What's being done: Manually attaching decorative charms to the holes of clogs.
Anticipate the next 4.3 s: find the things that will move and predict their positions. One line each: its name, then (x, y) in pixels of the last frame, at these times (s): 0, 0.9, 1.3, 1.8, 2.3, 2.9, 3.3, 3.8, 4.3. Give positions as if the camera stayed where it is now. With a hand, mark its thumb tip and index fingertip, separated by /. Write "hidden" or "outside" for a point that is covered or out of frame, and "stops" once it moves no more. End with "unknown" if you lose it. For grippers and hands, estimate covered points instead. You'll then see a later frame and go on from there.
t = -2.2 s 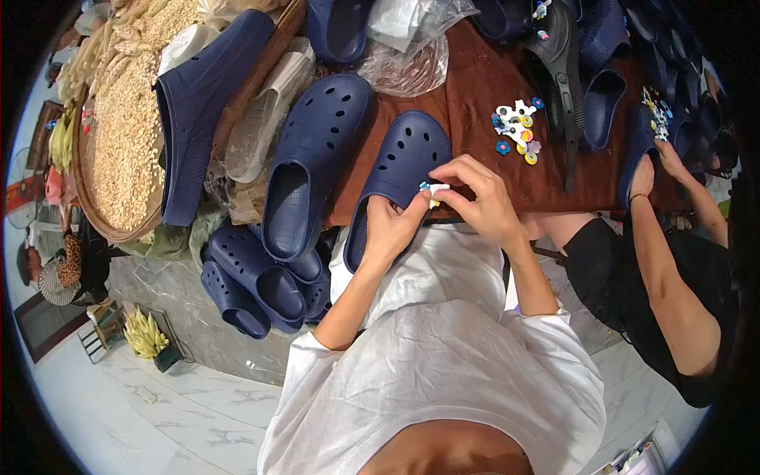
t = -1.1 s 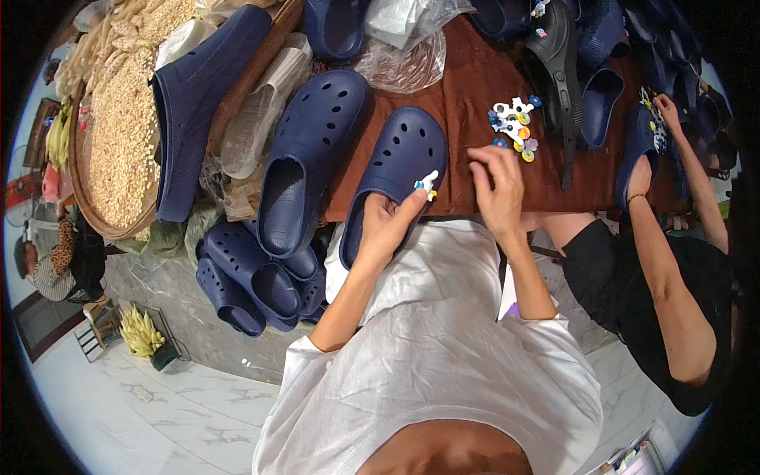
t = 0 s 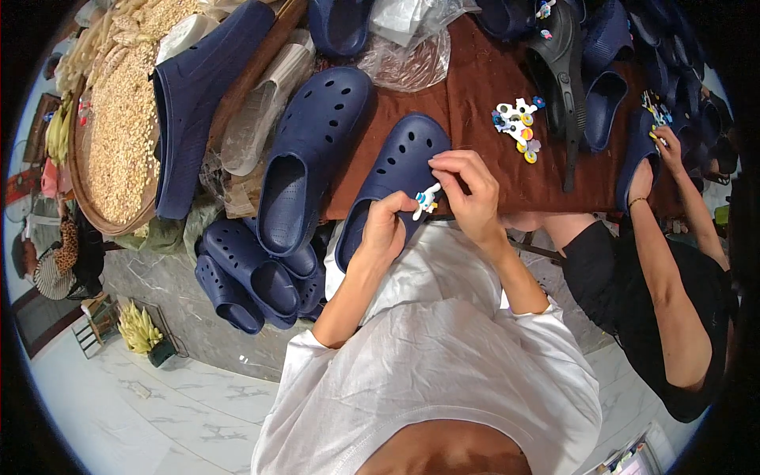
navy blue clog: (394, 180) (391, 207) (393, 208) (390, 205) stops
white cartoon charm: (426, 201) (419, 232) (421, 231) (414, 234) (405, 227) (408, 227) (412, 225) stops
blue flower charm: (450, 170) (429, 193) (426, 192) (428, 195) (425, 191) stops
purple flower charm: (534, 146) (534, 146) (534, 146) (534, 146) (534, 146) (503, 155) (479, 173) (434, 171) (429, 170)
left hand: (408, 204)/(418, 184) (407, 234)/(411, 209) (408, 241)/(412, 209) (401, 239)/(408, 206) (390, 227)/(396, 208) (370, 205)/(388, 181) (379, 206)/(396, 177) (387, 213)/(400, 184) (385, 209)/(402, 179)
right hand: (436, 174)/(437, 161) (430, 193)/(441, 161) (427, 193)/(433, 156) (427, 199)/(432, 157) (523, 169)/(535, 150) (501, 160)/(511, 151) (480, 180)/(484, 173) (437, 168)/(439, 163) (439, 171)/(442, 158)

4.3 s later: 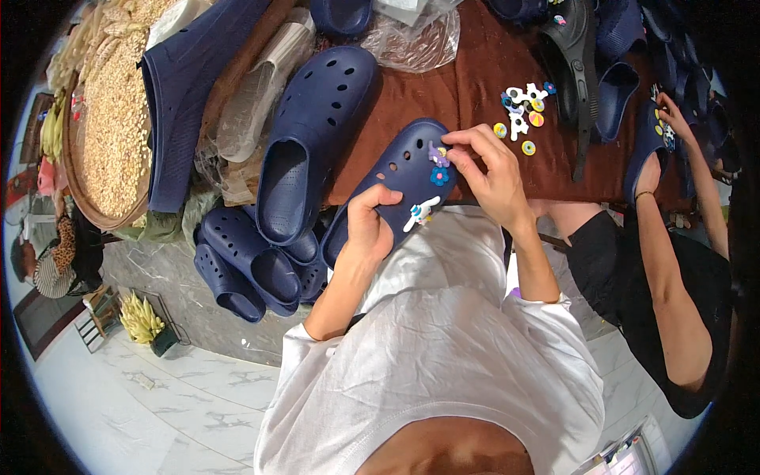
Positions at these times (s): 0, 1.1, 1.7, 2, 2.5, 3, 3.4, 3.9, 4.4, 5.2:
navy blue clog: (394, 188) (388, 197) (387, 194) (386, 196) (389, 194) (379, 199) (372, 208) stops
white cartoon charm: (422, 214) (417, 227) (409, 222) (411, 223) (412, 220) (417, 226) (410, 242) stops
blue flower charm: (439, 176) (437, 191) (429, 185) (426, 187) (430, 183) (437, 192) (437, 209) (441, 215) stops
purple flower charm: (438, 156) (433, 169) (426, 165) (425, 165) (429, 164) (434, 176) (439, 187) (444, 198) stops
round yellow charm: (500, 131) (500, 131) (500, 131) (500, 131) (500, 129) (431, 158) (427, 175) (435, 181) (439, 181) (435, 177)
left hand: (391, 195)/(408, 164) (400, 219)/(408, 200) (381, 209)/(396, 175) (385, 212)/(391, 180) (391, 202)/(397, 175) (401, 210)/(403, 182) (406, 221)/(412, 190) (410, 226)/(416, 193) stops
right hand: (449, 156)/(451, 143) (433, 172)/(430, 130) (436, 166)/(436, 132) (421, 171)/(425, 141) (502, 138)/(504, 121) (433, 170)/(440, 147) (430, 191)/(433, 166) (447, 190)/(432, 171) (442, 187)/(435, 161) (435, 185)/(438, 171)

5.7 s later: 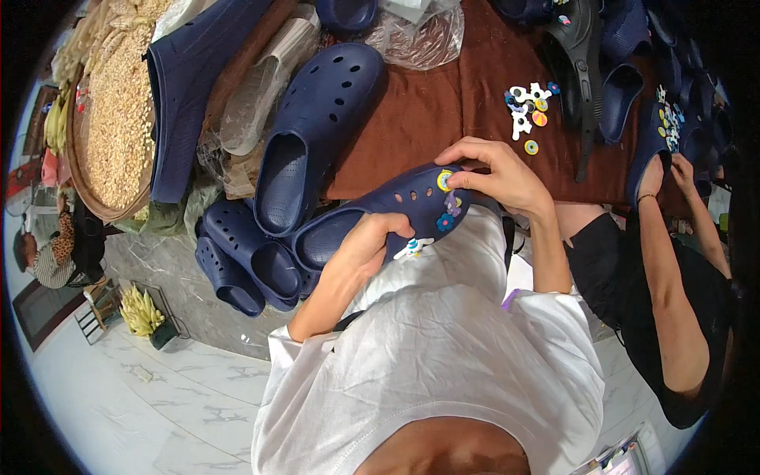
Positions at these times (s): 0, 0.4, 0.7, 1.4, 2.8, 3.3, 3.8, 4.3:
navy blue clog: (380, 211) (382, 212) (389, 207) (402, 198) (401, 198) (406, 196) (418, 130) outside
white cartoon charm: (413, 248) (406, 250) (408, 247) (422, 235) (431, 230) (431, 228) (435, 157) outside
blue flower charm: (445, 222) (440, 227) (438, 223) (449, 205) hidden hidden (439, 106) outside
purple flower charm: (452, 205) (448, 210) (446, 205) (455, 187) (465, 189) (449, 142) (424, 82) outside
round yellow charm: (445, 180) (443, 188) (442, 180) (442, 166) (456, 167) (456, 171) (396, 69) outside
white cartoon charm: (520, 121) (520, 121) (520, 121) (521, 123) (423, 187) (427, 190) (384, 112) outside
left hand: (409, 232)/(421, 202) (399, 233)/(414, 205) (398, 225)/(412, 201) (415, 210)/(415, 189) (425, 190)/(424, 180) (405, 184)/(417, 181) (362, 121)/(402, 106) (395, 149)/(400, 128)
right hand: (451, 180)/(442, 168) (444, 191)/(443, 180) (448, 183)/(442, 172) (520, 128)/(526, 121) (448, 199)/(459, 175) (453, 195)/(475, 158) (408, 238)/(431, 175) (475, 76)/(493, 43)

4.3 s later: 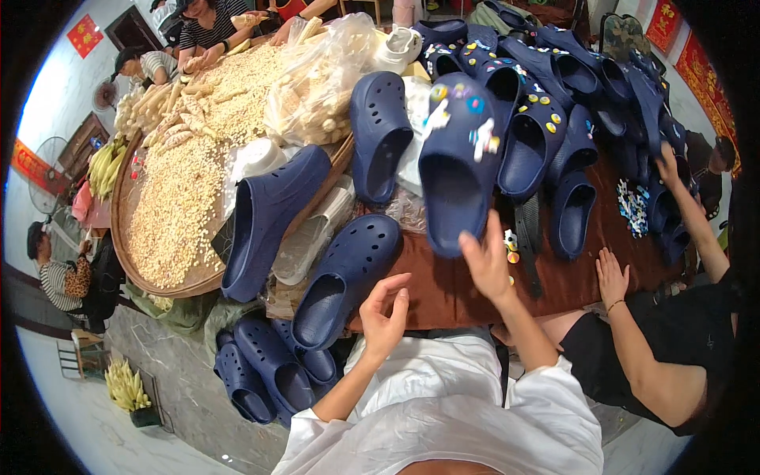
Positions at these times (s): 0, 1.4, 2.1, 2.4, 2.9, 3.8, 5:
navy blue clog: (380, 135) (398, 158) (426, 293) (426, 288) (425, 287) (423, 291) (419, 298)
round yellow charm: (511, 280) (511, 280) (511, 280) hidden hidden (502, 295) (444, 298)
left hand: (406, 291)/(409, 277) (355, 304)/(345, 292) (392, 332)/(390, 314) (427, 343)/(431, 329) (436, 340)/(439, 320) (434, 299)/(436, 300) (435, 310)/(435, 300)
right hand: (458, 236)/(471, 208) (416, 139)/(407, 147) (431, 327)/(421, 315) (490, 280)/(497, 261) (505, 255)/(520, 234) (497, 284)/(498, 269) (450, 296)/(446, 292)

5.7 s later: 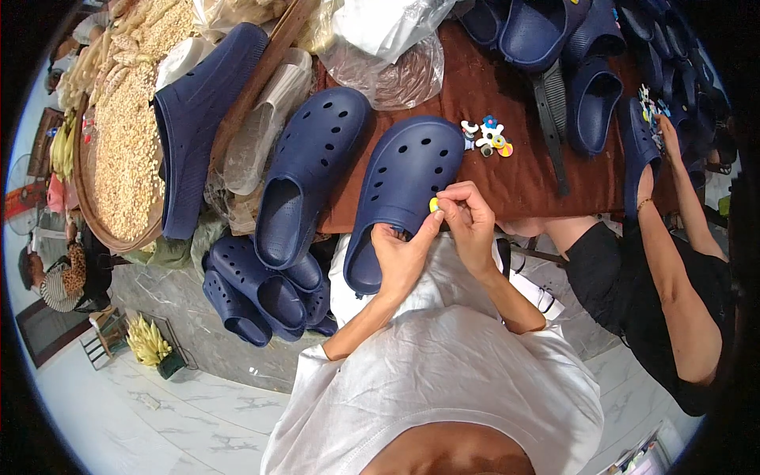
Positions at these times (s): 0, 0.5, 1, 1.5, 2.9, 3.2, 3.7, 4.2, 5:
small grey square charm: (487, 151) (487, 151) (487, 151) (488, 153) (430, 193) (429, 190) stops
round yellow charm: (499, 141) (499, 141) (499, 141) (499, 141) (499, 141) (499, 141) (499, 141) (499, 141) (459, 161)
left hand: (438, 213)/(424, 203) (430, 211)/(418, 203) (422, 206)/(409, 189) (422, 209)/(407, 188) (426, 215)/(415, 195) (423, 216)/(414, 193) (426, 217)/(417, 194) (423, 214)/(412, 191) (421, 215)/(414, 184)
right hand: (441, 202)/(437, 198) (438, 207)/(435, 203) (459, 185)/(458, 177) (481, 159)/(486, 150) (440, 193)/(440, 188) (437, 189)/(436, 182) (435, 211)/(440, 194) (434, 211)/(439, 200) (464, 167)/(462, 152)

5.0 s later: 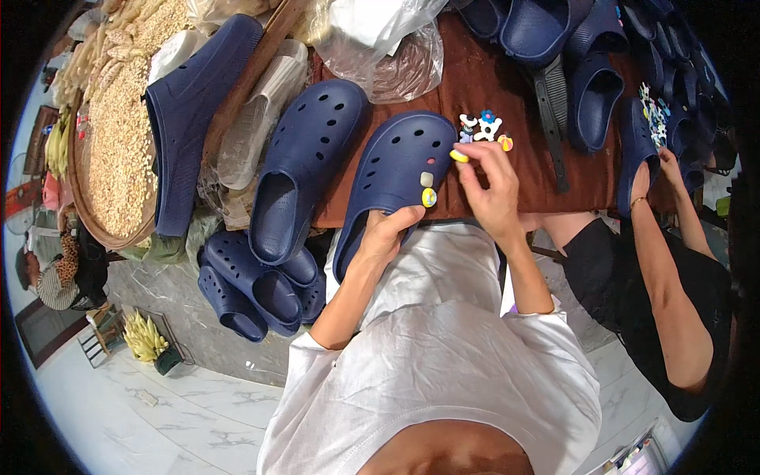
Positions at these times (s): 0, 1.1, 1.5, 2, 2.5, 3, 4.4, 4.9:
navy blue clog: (392, 188) (385, 205) (385, 206) (376, 215) (380, 217) (385, 211) (385, 208) (384, 205)
round yellow charm: (429, 197) (423, 222) (419, 223) (420, 234) (419, 240) (417, 236) (415, 229) (416, 224)
small grey square charm: (426, 179) (421, 205) (418, 206) (421, 217) (419, 224) (417, 220) (413, 212) (414, 206)
round yellow charm: (458, 156) (424, 190) (428, 194) (429, 198) (431, 202) (430, 199) (424, 192) (425, 187)
round yellow and orange charm: (505, 142) (505, 142) (505, 142) (505, 142) (505, 142) (505, 142) (507, 141) (426, 161)
left hand: (419, 210)/(412, 178) (413, 229)/(413, 212) (408, 235)/(406, 205) (415, 250)/(412, 224) (411, 254)/(412, 230) (406, 256)/(407, 221) (394, 231)/(397, 223) (391, 225)/(387, 229)
right hand: (463, 161)/(461, 147) (431, 198)/(425, 184) (437, 200)/(428, 187) (436, 205)/(429, 199) (429, 211)/(443, 159) (425, 205)/(434, 148) (509, 147)/(508, 136) (435, 169)/(432, 157)

